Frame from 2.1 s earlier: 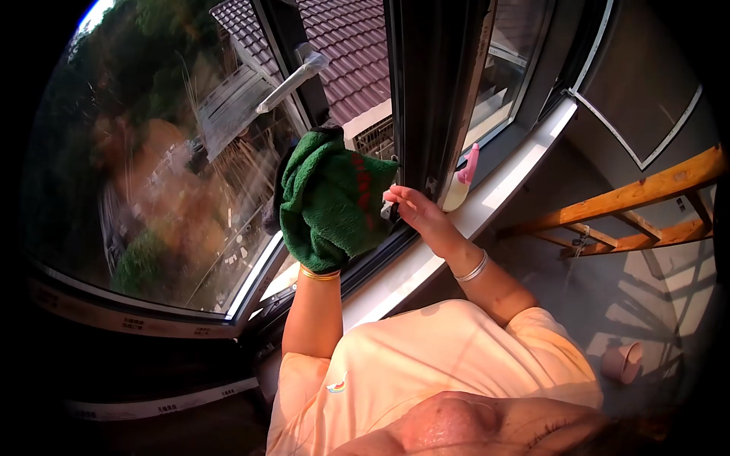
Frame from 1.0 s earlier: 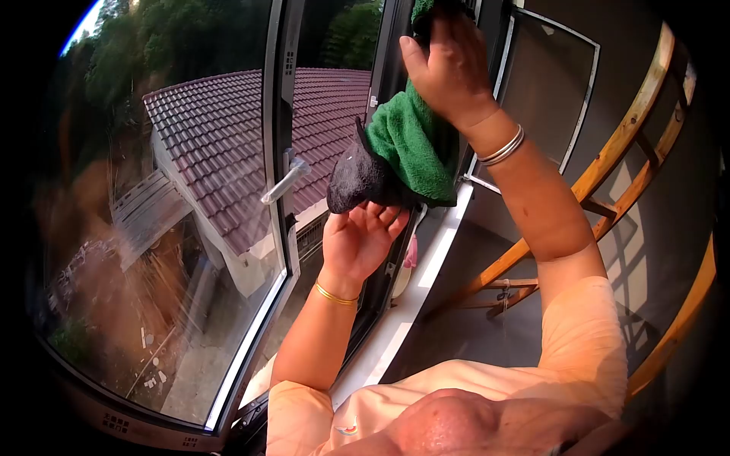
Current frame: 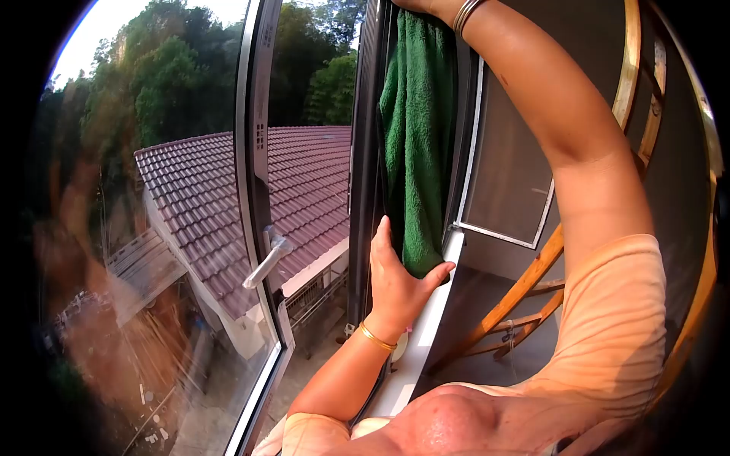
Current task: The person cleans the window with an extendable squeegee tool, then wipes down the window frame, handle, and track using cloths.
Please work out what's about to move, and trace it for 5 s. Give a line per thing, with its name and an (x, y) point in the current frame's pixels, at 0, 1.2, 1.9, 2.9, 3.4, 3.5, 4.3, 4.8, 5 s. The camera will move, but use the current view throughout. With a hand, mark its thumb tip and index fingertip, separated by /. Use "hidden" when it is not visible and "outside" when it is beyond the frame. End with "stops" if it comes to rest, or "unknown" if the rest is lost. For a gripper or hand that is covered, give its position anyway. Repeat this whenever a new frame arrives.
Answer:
green and grey cloth: (417, 142) (332, 424) (346, 412) (311, 390) (307, 391) (306, 391) (300, 393) (286, 410) (314, 417)
left hand: (443, 261)/(385, 219) outside/(319, 437) (329, 455)/(326, 428) (290, 413)/(283, 390) unknown
right hand: outside (357, 366)/(356, 359) (334, 328)/(337, 328) (350, 341)/(350, 337) unknown

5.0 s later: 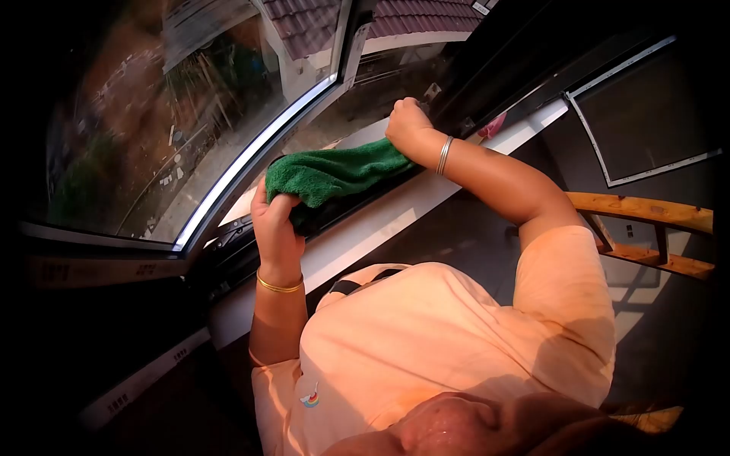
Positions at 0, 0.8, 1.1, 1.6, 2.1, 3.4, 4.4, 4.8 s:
green and grey cloth: (333, 173) (324, 181) (310, 172) (343, 142) (384, 137) (348, 148) (338, 153) (332, 155)
left hand: (290, 199)/(291, 167) (287, 210)/(288, 181) (261, 202)/(261, 174) (280, 179)/(271, 156) (358, 193)/(351, 155) (339, 164)/(328, 149) (330, 160)/(316, 147) (317, 161)/(306, 149)
right hand: (403, 131)/(405, 125) (389, 141)/(389, 140) (352, 101)/(362, 108) (376, 41)/(365, 52) (412, 48)/(391, 69) (390, 126)/(388, 126) (379, 151)/(378, 148) (376, 154)/(366, 149)

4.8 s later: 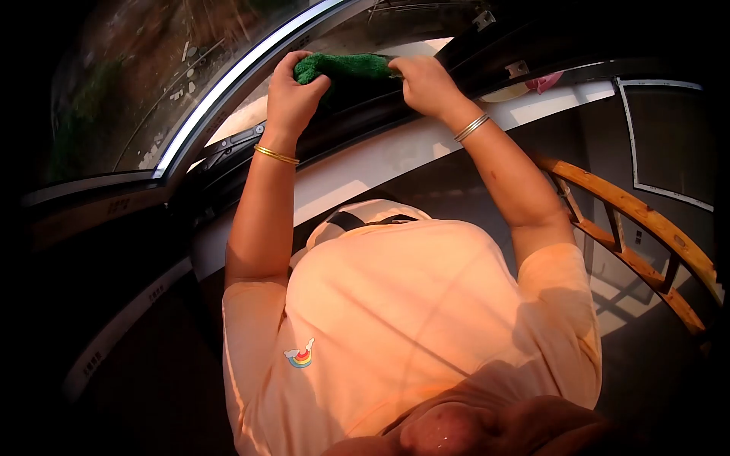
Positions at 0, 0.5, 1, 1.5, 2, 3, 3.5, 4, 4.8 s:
green and grey cloth: (346, 71) (356, 85) (291, 105) (326, 101) (190, 177) (195, 177) (114, 263) (137, 247) (205, 59)
casement window sash with handle: (154, 63) (154, 63) (154, 63) (154, 63) (154, 63) (105, 32) (84, 53) (76, 70) (106, 127)
left hand: (324, 76)/(314, 61) (334, 103)/(328, 80) (278, 118)/(266, 99) (310, 134)/(301, 112) (198, 212)/(179, 201) (213, 210)/(181, 216) (149, 292)/(125, 328) (150, 266)/(119, 308) (164, 45)/(138, 26)
right hand: (401, 78)/(389, 70) (411, 82)/(403, 80) (346, 107)/(345, 108) (372, 94)/(371, 90) (213, 189)/(211, 179) (253, 18)/(248, 19) (205, 5)/(202, 9) (180, 35)/(177, 28) (263, 90)/(261, 75)

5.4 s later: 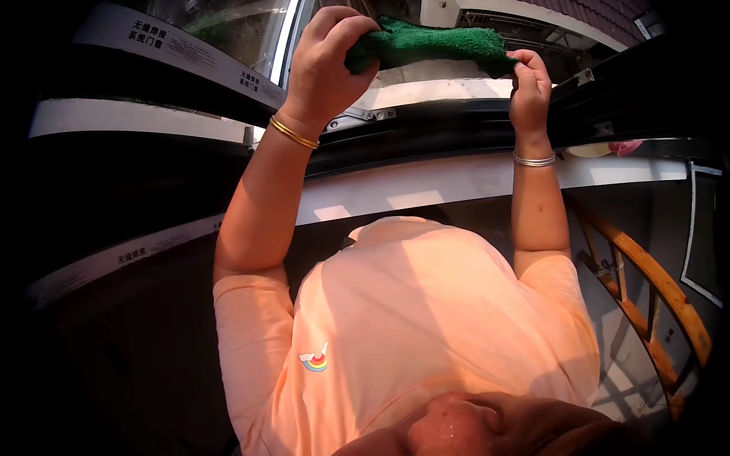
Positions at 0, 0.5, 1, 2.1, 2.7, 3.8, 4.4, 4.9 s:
green and grey cloth: (428, 46) (354, 116) (323, 107) (303, 102) (266, 133) (264, 141) hidden hidden
left hand: (367, 52)/(374, 28) (319, 111)/(340, 91) (303, 111)/(330, 101) (279, 143)/(300, 128) (330, 158)/(338, 143) (295, 204)/(303, 183) unknown
right hand: (510, 64)/(499, 59) (386, 135)/(379, 126) (295, 154)/(289, 149) unknown

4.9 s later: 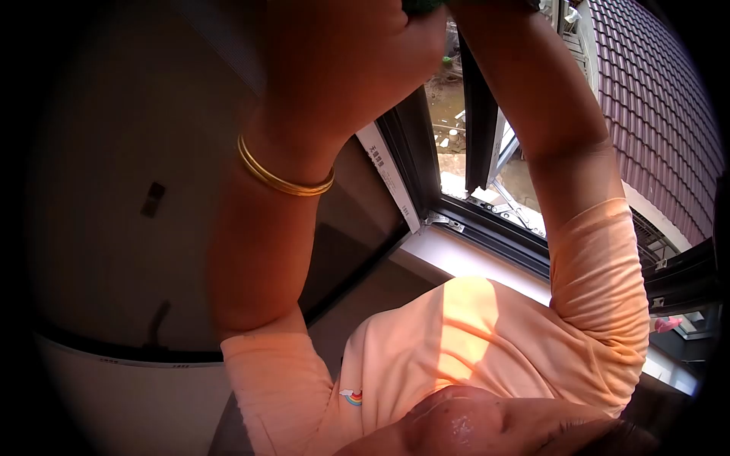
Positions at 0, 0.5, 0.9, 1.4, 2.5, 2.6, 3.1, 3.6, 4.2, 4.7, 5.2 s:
green and grey cloth: (422, 6) (521, 190) (539, 173) (563, 173) (500, 212) (489, 208) (476, 201) (517, 207) (500, 205) (499, 207) (543, 204)
left hand: outside (518, 199)/(542, 187) (537, 124)/(544, 113) (540, 112)/(556, 112) (534, 251)/(547, 235) (527, 248)/(540, 232) (504, 229)/(516, 210) (526, 240)/(537, 220) (523, 233)/(532, 214) (534, 233)/(541, 217) (550, 238)/(560, 219)
right hand: outside (475, 171)/(467, 144) (523, 229)/(512, 222) (554, 240)/(558, 232) (472, 206)/(477, 189) (467, 207)/(473, 190) (467, 210)/(471, 194) (494, 217)/(498, 203) (501, 220)/(504, 206) (494, 217)/(496, 204) (525, 208)/(527, 197)

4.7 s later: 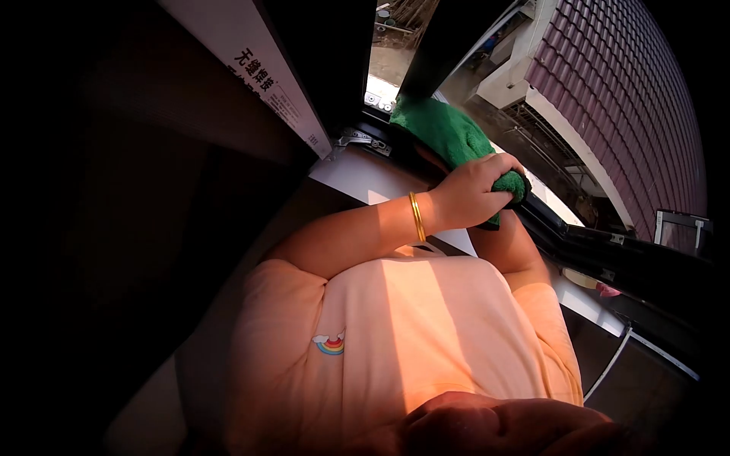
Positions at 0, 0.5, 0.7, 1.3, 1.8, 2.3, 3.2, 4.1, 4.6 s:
green and grey cloth: (451, 137) (512, 144) (496, 150) (480, 144) (478, 143) (485, 144) (506, 163) (524, 185) (482, 134)
left hand: (507, 194)/(520, 175) (529, 207)/(547, 188) (529, 217)/(547, 198) (519, 201)/(534, 185) (512, 204)/(525, 188) (508, 200)/(522, 184) (513, 195)/(525, 181) (506, 209)/(502, 158) (494, 159)/(492, 144)
right hand: (436, 143)/(439, 125) (475, 135)/(479, 121) (463, 132)/(466, 118) (474, 149)/(477, 137) (466, 143)/(469, 131) (468, 132)/(471, 122) (489, 168)/(490, 156) (502, 181)/(500, 153) (433, 93)/(436, 87)

